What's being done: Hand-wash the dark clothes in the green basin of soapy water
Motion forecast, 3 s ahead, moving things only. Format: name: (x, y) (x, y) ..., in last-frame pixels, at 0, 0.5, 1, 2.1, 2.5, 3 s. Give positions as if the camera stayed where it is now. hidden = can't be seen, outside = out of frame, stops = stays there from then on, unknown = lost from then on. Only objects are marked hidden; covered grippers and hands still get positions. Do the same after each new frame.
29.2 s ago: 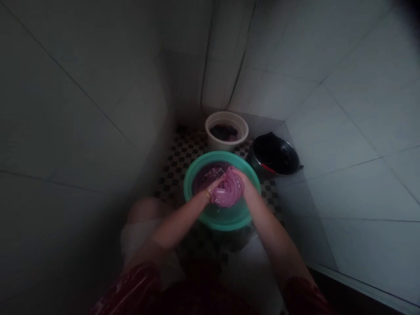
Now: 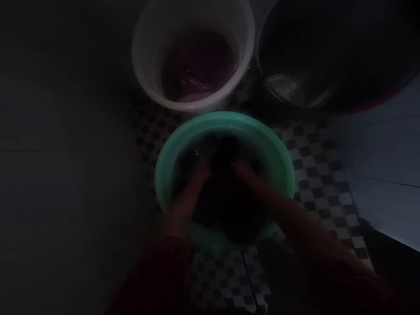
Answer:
dark clothes: (222, 184) (224, 179) (225, 176) (226, 176) (224, 182) (224, 179)

